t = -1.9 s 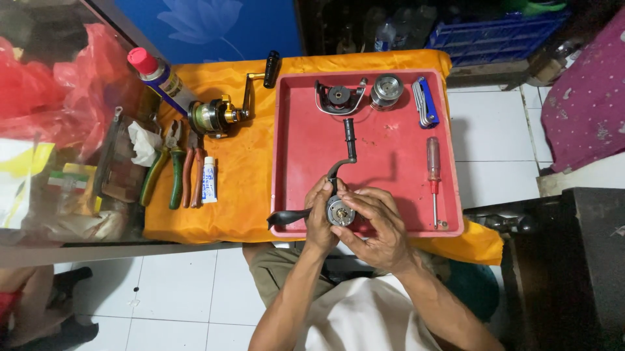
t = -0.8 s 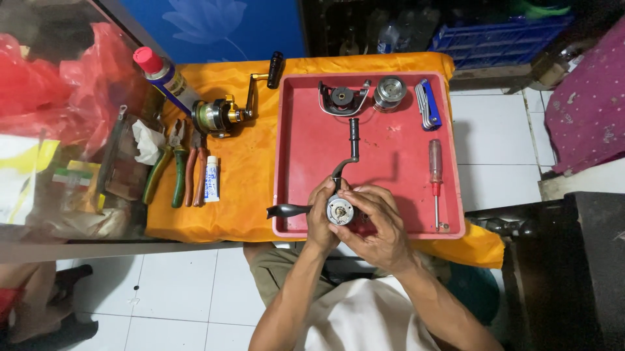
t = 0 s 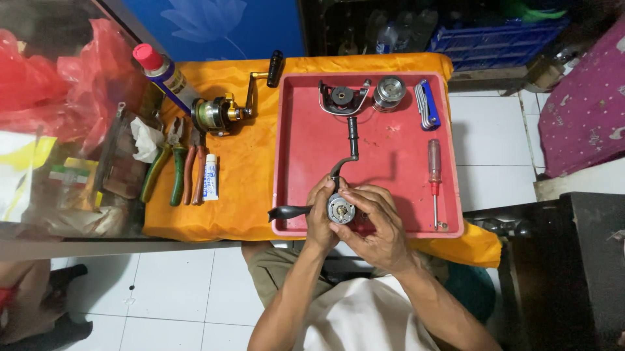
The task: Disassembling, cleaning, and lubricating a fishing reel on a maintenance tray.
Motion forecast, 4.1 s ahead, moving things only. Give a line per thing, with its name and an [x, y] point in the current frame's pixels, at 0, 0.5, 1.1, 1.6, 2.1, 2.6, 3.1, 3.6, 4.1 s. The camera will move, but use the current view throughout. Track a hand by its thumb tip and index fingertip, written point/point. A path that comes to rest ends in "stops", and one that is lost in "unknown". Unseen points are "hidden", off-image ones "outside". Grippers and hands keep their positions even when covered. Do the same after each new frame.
screwdriver with translucent handle: [435, 177] [435, 177] [421, 175] [465, 184] [431, 233] [410, 225] [442, 187] [425, 183] [439, 222]
left hand: [335, 183]/[351, 194] [329, 183]/[343, 191] [328, 183]/[342, 191] [331, 181]/[345, 188] [333, 179]/[344, 187] [332, 179]/[345, 186] [339, 189]/[353, 196] [344, 192]/[357, 198] [336, 182]/[348, 187]
right hand: [331, 222]/[344, 193] [383, 197]/[397, 162] [415, 189]/[427, 161] [472, 192]/[470, 157] [476, 223]/[429, 188] [457, 220]/[417, 187] [487, 185]/[457, 149] [463, 180]/[431, 148] [494, 223]/[451, 194]

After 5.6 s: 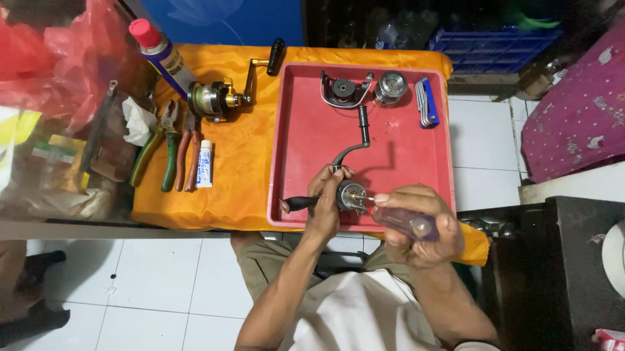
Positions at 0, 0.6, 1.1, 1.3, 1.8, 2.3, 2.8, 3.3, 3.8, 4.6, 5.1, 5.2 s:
spinning reel body with black crank: [349, 195] [348, 196] [349, 196] [350, 198] [349, 197] [348, 198] [349, 199] [349, 198] [349, 198] [349, 199] [301, 140] [295, 119]
screwdriver with translucent handle: [398, 219] [408, 220] [408, 230] [405, 228] [404, 228] [409, 228] [435, 228] [443, 250] [428, 245] [430, 237] [364, 178] [356, 179]
left hand: [339, 172]/[349, 179] [337, 172]/[347, 179] [337, 172]/[346, 179] [338, 173]/[347, 178] [338, 173]/[347, 179] [338, 174]/[347, 180] [339, 174]/[349, 180] [340, 173]/[349, 179] [337, 174]/[347, 182] [337, 174]/[347, 180] [292, 118]/[308, 126] [286, 97]/[301, 108]
right hand: [390, 235]/[457, 221] [453, 242]/[475, 235] [435, 261]/[480, 253] [452, 261]/[465, 247] [434, 256]/[474, 245] [443, 262]/[478, 241] [475, 245]/[455, 219] [504, 285]/[465, 244] [484, 269]/[437, 239] [499, 249]/[443, 229] [359, 183]/[355, 166] [355, 188]/[350, 171]

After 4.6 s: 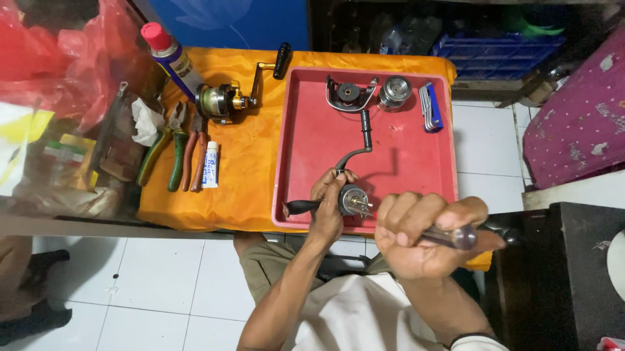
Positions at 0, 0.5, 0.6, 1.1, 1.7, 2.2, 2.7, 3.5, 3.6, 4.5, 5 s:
spinning reel body with black crank: [353, 200] [306, 141] [301, 120] [289, 114] [292, 57] [304, 54] [287, 109] [281, 104] stops
screwdriver with translucent handle: [435, 235] [369, 179] [360, 181] [359, 178] [377, 179] [394, 179] stops
WD-40 spray can: [180, 71] [180, 71] [180, 71] [180, 71] [180, 71] [191, 72] outside [393, 122] [391, 124] [405, 126] [406, 124]
red spray can cap: [155, 36] [155, 36] [155, 36] [155, 36] [155, 36] [167, 33] outside [396, 88] [395, 87] [438, 86] [338, 149]
left hand: [341, 175]/[351, 181] [298, 119]/[313, 127] [292, 99]/[307, 109] [278, 92]/[294, 99] [272, 88]/[287, 96] [266, 85]/[277, 84] [275, 91]/[281, 90] [270, 86]/[284, 91] stops
right hand: [503, 247]/[447, 227] [364, 184]/[360, 167] [359, 189]/[354, 173] [357, 191]/[349, 168] [188, 134]/[169, 95] [179, 77]/[169, 18] outside [387, 92]/[382, 79] [386, 93]/[384, 73] [425, 98]/[434, 66] [335, 164]/[333, 142]

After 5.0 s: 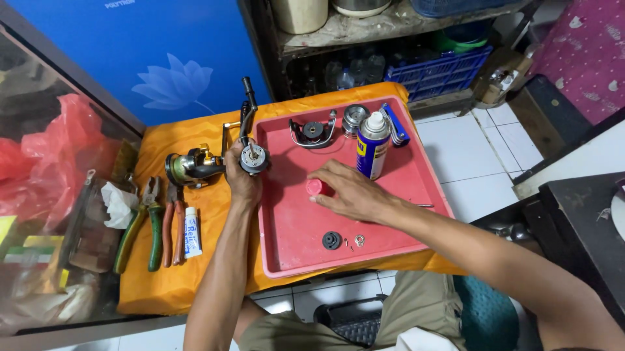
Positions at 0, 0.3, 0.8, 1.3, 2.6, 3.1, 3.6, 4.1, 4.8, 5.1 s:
spinning reel body with black crank: [253, 158] [255, 156] [254, 159] [254, 158] [308, 157] [315, 156] [315, 157] stops
WD-40 spray can: [372, 148] [372, 148] [372, 148] [372, 148] [364, 166] [362, 168] [370, 166] [356, 161] stops
red spray can cap: [315, 186] [298, 169] [286, 155] [276, 142] stops
left hand: [240, 145]/[252, 148] [242, 145]/[253, 148] [240, 146]/[253, 149] [240, 145]/[257, 150] [300, 142]/[306, 144] [301, 145]/[310, 146] [299, 143]/[308, 144] [302, 150]/[308, 157] [304, 149]/[309, 158] [310, 145]/[311, 147]
right hand: [317, 201]/[310, 181] [298, 181]/[293, 164] [282, 161]/[272, 152] [351, 148]/[381, 95] [346, 179]/[348, 147] [345, 183]/[342, 152] [354, 176]/[354, 139] [347, 170]/[340, 151] stops

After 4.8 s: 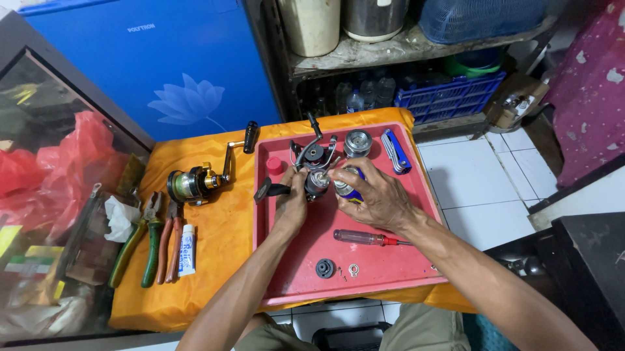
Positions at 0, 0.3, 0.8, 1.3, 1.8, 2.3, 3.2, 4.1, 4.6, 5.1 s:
spinning reel body with black crank: [315, 182] [315, 184] [315, 187] [319, 188] [317, 188] [318, 187] [300, 175] [305, 172] [300, 178] [305, 196]
WD-40 spray can: [351, 185] [349, 186] [350, 187] [348, 185] [349, 190] [351, 188] [382, 180] stops
left hand: [300, 174]/[305, 182] [306, 170]/[308, 171] [309, 171]/[316, 176] [312, 171]/[318, 181] [311, 170]/[317, 179] [311, 170]/[315, 178] [276, 158]/[303, 166] [278, 162]/[314, 160] [261, 165]/[304, 168] [266, 170]/[311, 172]
right hand: [343, 194]/[333, 176] [342, 195]/[333, 177] [342, 196]/[334, 178] [343, 196]/[333, 177] [344, 200]/[332, 182] [346, 196]/[337, 177] [359, 184]/[381, 136] [307, 217]/[292, 178] [305, 236]/[313, 168] [306, 224]/[297, 182]

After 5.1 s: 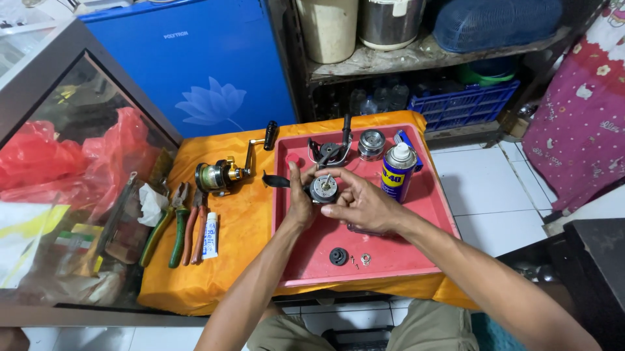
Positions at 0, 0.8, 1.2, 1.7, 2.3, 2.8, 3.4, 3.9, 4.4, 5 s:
spinning reel body with black crank: [323, 188] [316, 183] [322, 186] [322, 186] [319, 191] [316, 199] [311, 166] [325, 171] [367, 160] [390, 183]
left hand: [288, 164]/[329, 167] [281, 160]/[327, 171] [291, 163]/[329, 174] [299, 166]/[328, 175] [288, 163]/[328, 176] [285, 166]/[331, 176] [265, 170]/[305, 153] [299, 184]/[312, 172] [344, 222]/[343, 212] [354, 212]/[343, 208]
right hand: [324, 212]/[317, 174] [339, 224]/[334, 184] [335, 191]/[330, 178] [332, 187]/[335, 183] [327, 199]/[328, 188] [325, 211]/[317, 195] [316, 212]/[329, 162] [309, 233]/[302, 202] [372, 243]/[353, 237] [418, 249]/[406, 265]

